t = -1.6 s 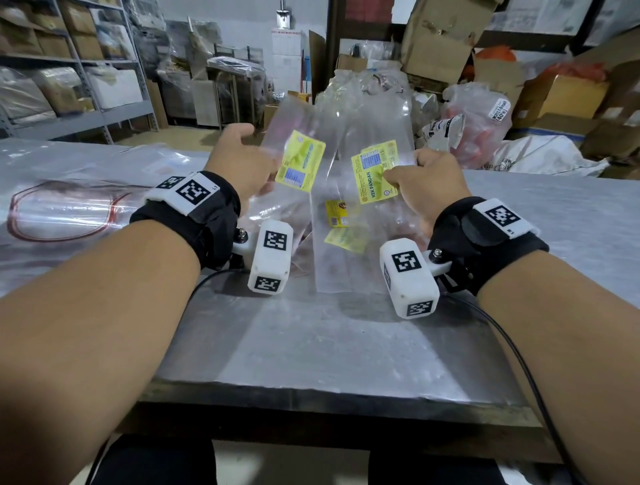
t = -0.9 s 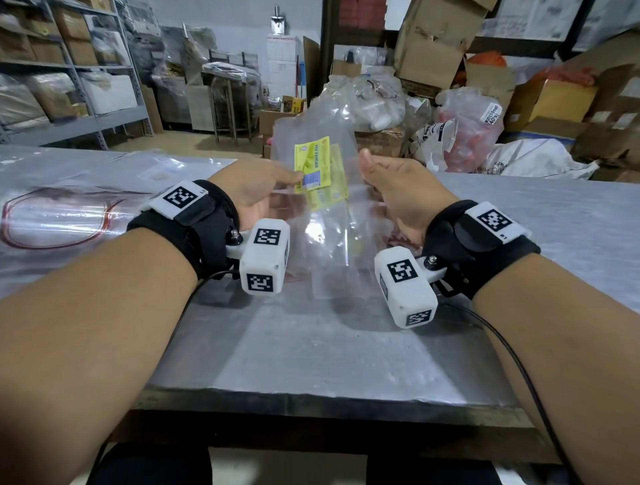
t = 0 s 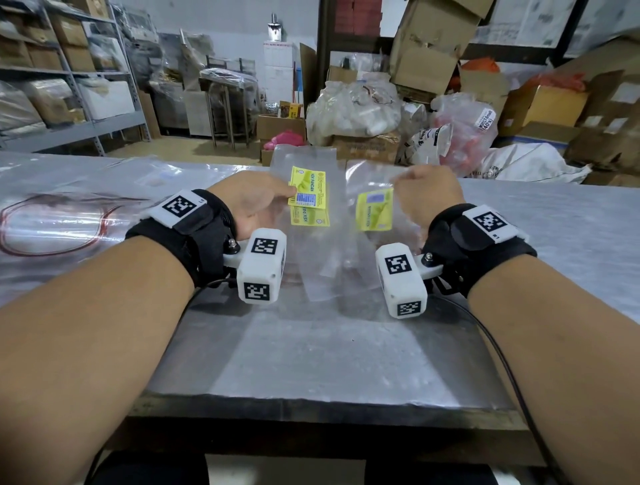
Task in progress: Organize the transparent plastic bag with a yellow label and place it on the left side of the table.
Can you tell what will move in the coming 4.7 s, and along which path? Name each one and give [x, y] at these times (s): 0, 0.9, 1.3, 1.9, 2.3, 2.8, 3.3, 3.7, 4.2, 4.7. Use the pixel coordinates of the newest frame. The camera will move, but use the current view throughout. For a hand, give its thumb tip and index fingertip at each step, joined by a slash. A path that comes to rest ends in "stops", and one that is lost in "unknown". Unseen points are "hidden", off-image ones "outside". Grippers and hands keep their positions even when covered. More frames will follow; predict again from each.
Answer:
clear bag with yellow-green label: [310, 208] [315, 208] [314, 188] [293, 139] [52, 133] hidden hidden hidden hidden hidden
clear bag with yellow-green label: [312, 220] [313, 218] [316, 194] [291, 144] [49, 136] hidden hidden hidden hidden hidden
clear bag with yellow-green label: [372, 220] [341, 221] [320, 197] [294, 148] [78, 140] outside stops
clear bag with yellow cartoon label: [328, 236] [328, 236] [328, 236] [328, 236] [328, 236] [328, 236] [328, 236] [328, 236] [316, 241] [288, 199]
left hand: [292, 192]/[304, 195] [315, 195]/[316, 190] [299, 176]/[296, 169] [267, 126]/[280, 119] outside/[1, 147] outside outside [184, 173]/[160, 188] [300, 232]/[287, 198] [278, 187]/[234, 128]
right hand: [402, 180]/[391, 186] [356, 191]/[378, 170] [352, 177]/[346, 197] [328, 133]/[330, 145] [92, 142]/[65, 126] outside [14, 145]/[28, 141] [261, 140]/[259, 139] [339, 221]/[349, 222] [326, 227]/[328, 225]

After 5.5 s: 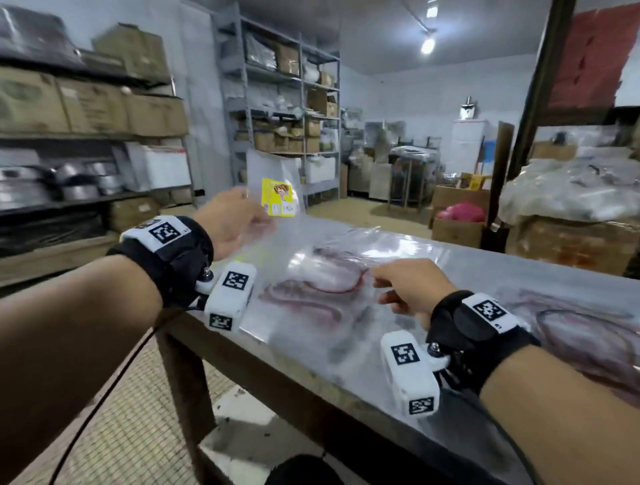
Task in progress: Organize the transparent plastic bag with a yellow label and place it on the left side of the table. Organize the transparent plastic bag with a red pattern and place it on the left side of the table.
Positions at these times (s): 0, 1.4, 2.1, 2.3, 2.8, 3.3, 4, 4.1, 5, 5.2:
clear bag with yellow cartoon label: [275, 208] [211, 239] [211, 239] [211, 239] hidden hidden hidden hidden hidden hidden
clear bag with red pattern: hidden hidden hidden [555, 334] [555, 334] [573, 321] [572, 311] [570, 313] [525, 309] [515, 286]
clear bag with red pattern: hidden hidden hidden hidden hidden hidden hidden hidden [569, 354] [574, 336]
left hand: [268, 218]/[276, 206] [188, 245]/[189, 248] [412, 225]/[414, 227] [487, 246]/[490, 248] [526, 273]/[521, 268] [553, 250]/[512, 260] [537, 274]/[503, 249] [530, 274]/[492, 244] [488, 258]/[488, 258] [469, 258]/[479, 251]
right hand: [373, 276]/[375, 281] [371, 284]/[369, 292] [485, 180]/[483, 186] [589, 237]/[586, 242] [610, 347]/[613, 330] outside outside/[632, 273] [633, 281]/[626, 277] [618, 350]/[625, 346] outside

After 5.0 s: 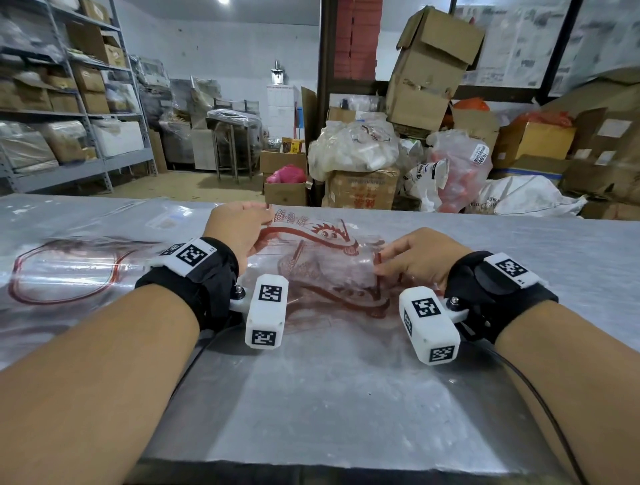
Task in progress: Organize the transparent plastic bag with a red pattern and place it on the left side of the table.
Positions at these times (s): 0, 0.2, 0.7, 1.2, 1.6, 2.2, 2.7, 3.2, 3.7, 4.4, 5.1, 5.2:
clear bag with red pattern: [310, 255] [300, 235] [290, 227] [286, 231] [305, 249] [310, 256] [304, 252] [300, 250] [304, 255] [305, 259] [320, 266] [315, 263]
clear bag with red pattern: [345, 285] [347, 268] [418, 198] [422, 196] [397, 198] [322, 254] [307, 250] [303, 248] [307, 253] hidden hidden hidden
clear bag with red pattern: hidden hidden [356, 271] [356, 271] [356, 271] [356, 271] [370, 271] [415, 207] [399, 213] [362, 243] [337, 256] [324, 254]
left hand: [271, 212]/[271, 212] [255, 215]/[262, 206] [245, 220]/[250, 198] [249, 226]/[255, 204] [265, 218]/[275, 206] [280, 204]/[290, 216] [264, 206]/[269, 208] [265, 208]/[265, 208] [274, 211]/[274, 211] [295, 208]/[289, 214] [296, 233]/[297, 226] [283, 228]/[287, 222]
right hand: [373, 270]/[377, 265] [389, 227]/[392, 235] [473, 191]/[466, 192] [477, 167]/[471, 192] [446, 186]/[438, 190] [393, 233]/[392, 227] [393, 250]/[398, 252] [487, 190]/[473, 192] [445, 197]/[436, 202] [388, 212]/[381, 222] [376, 228]/[380, 205] [381, 222]/[384, 202]

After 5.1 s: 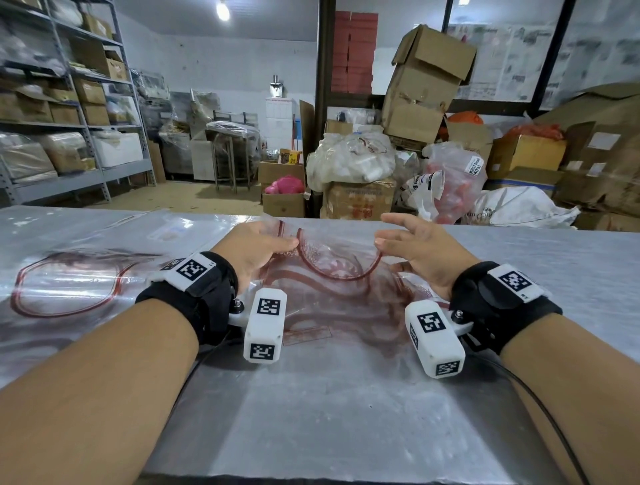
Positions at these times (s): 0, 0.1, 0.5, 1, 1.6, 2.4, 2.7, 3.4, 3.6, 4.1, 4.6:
clear bag with red pattern: [320, 278] [315, 275] [280, 225] [290, 233] [306, 252] [315, 259] [294, 241] [297, 247] stops
clear bag with red pattern: [338, 270] [325, 268] [284, 220] [293, 228] [310, 247] hidden hidden hidden hidden hidden hidden
clear bag with red pattern: hidden hidden [335, 290] [365, 274] [399, 198] [320, 257] [296, 240] [299, 245] stops
clear bag with red pattern: hidden hidden hidden hidden [365, 295] [365, 295] [365, 295] [365, 295] [372, 282] [394, 261] [394, 257]
left hand: [297, 246]/[297, 239] [283, 240]/[288, 235] [241, 209]/[248, 202] [244, 214]/[249, 207] [271, 223]/[279, 218] [282, 223]/[280, 223] [257, 213]/[254, 209] [257, 216]/[253, 213] [258, 216]/[257, 213] [259, 218]/[256, 217] [259, 223]/[255, 220]
right hand: [375, 241]/[378, 218] [380, 235]/[383, 215] [367, 297]/[366, 270] [398, 226]/[398, 239] [456, 208]/[446, 209] [389, 237]/[389, 226] [378, 288]/[390, 280] [380, 291]/[382, 265] [390, 288]/[390, 265] [407, 236]/[433, 219] [405, 248]/[409, 241]

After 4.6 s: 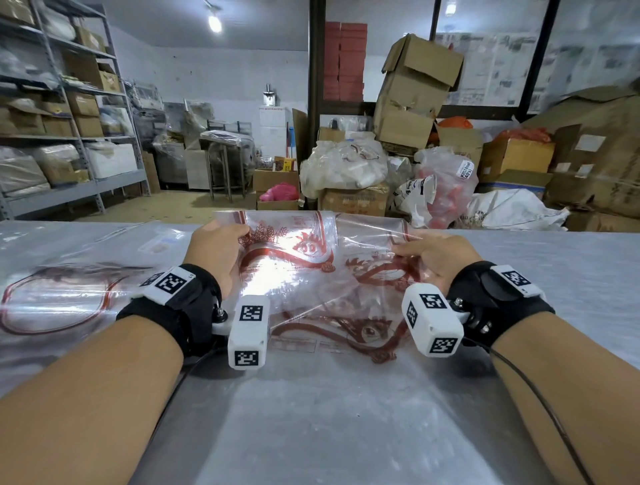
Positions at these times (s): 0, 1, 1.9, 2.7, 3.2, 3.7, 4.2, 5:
clear bag with red pattern: [288, 260] [287, 261] [287, 268] [295, 275] [296, 277] [306, 280] [316, 280] [319, 265]
clear bag with red pattern: [378, 265] [385, 243] [355, 262] [352, 275] [346, 269] [386, 214] [334, 275] [319, 265]
left hand: [249, 233]/[244, 230] [251, 234]/[249, 231] [277, 239]/[278, 234] [276, 246]/[283, 242] [276, 247]/[279, 246] [275, 245]/[276, 241] [279, 225]/[289, 238] [282, 237]/[289, 226]
right hand: [393, 254]/[397, 248] [414, 217]/[417, 224] [383, 240]/[378, 237] [380, 248]/[382, 257] [381, 238]/[381, 241] [416, 205]/[404, 209] [379, 246]/[373, 254] [371, 235]/[363, 244]

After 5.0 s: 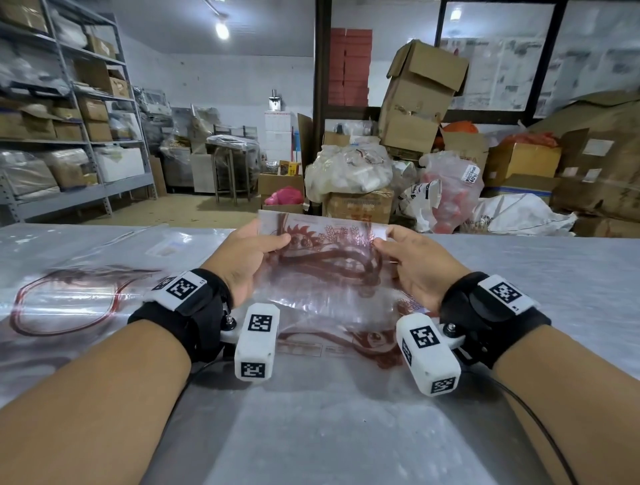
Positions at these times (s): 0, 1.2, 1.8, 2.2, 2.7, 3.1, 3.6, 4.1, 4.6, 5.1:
clear bag with red pattern: [325, 270] [77, 295] [61, 325] hidden hidden hidden hidden hidden hidden hidden
clear bag with red pattern: [325, 270] [59, 298] [43, 328] [95, 305] stops
clear bag with red pattern: hidden hidden hidden hidden [350, 298] [350, 298] [376, 256] [347, 270] [296, 241] [284, 244]
clear bag with red pattern: hidden hidden hidden hidden hidden hidden [346, 315] [346, 315] [345, 308] [377, 241]
left hand: [288, 241]/[295, 231] [14, 270]/[32, 237] [44, 305]/[36, 257] [145, 229]/[142, 212] [332, 247]/[327, 239] [325, 257]/[319, 247] [309, 219]/[301, 248] [321, 242]/[327, 238] [264, 227]/[257, 220] [265, 228]/[268, 224]
right hand: [377, 240]/[368, 249] [148, 264]/[158, 230] [128, 293]/[145, 286] [251, 209]/[252, 208] [379, 289]/[390, 261] [382, 303]/[385, 294] [407, 230]/[414, 253] [389, 230]/[375, 238] [374, 293]/[372, 290] [437, 214]/[427, 228]

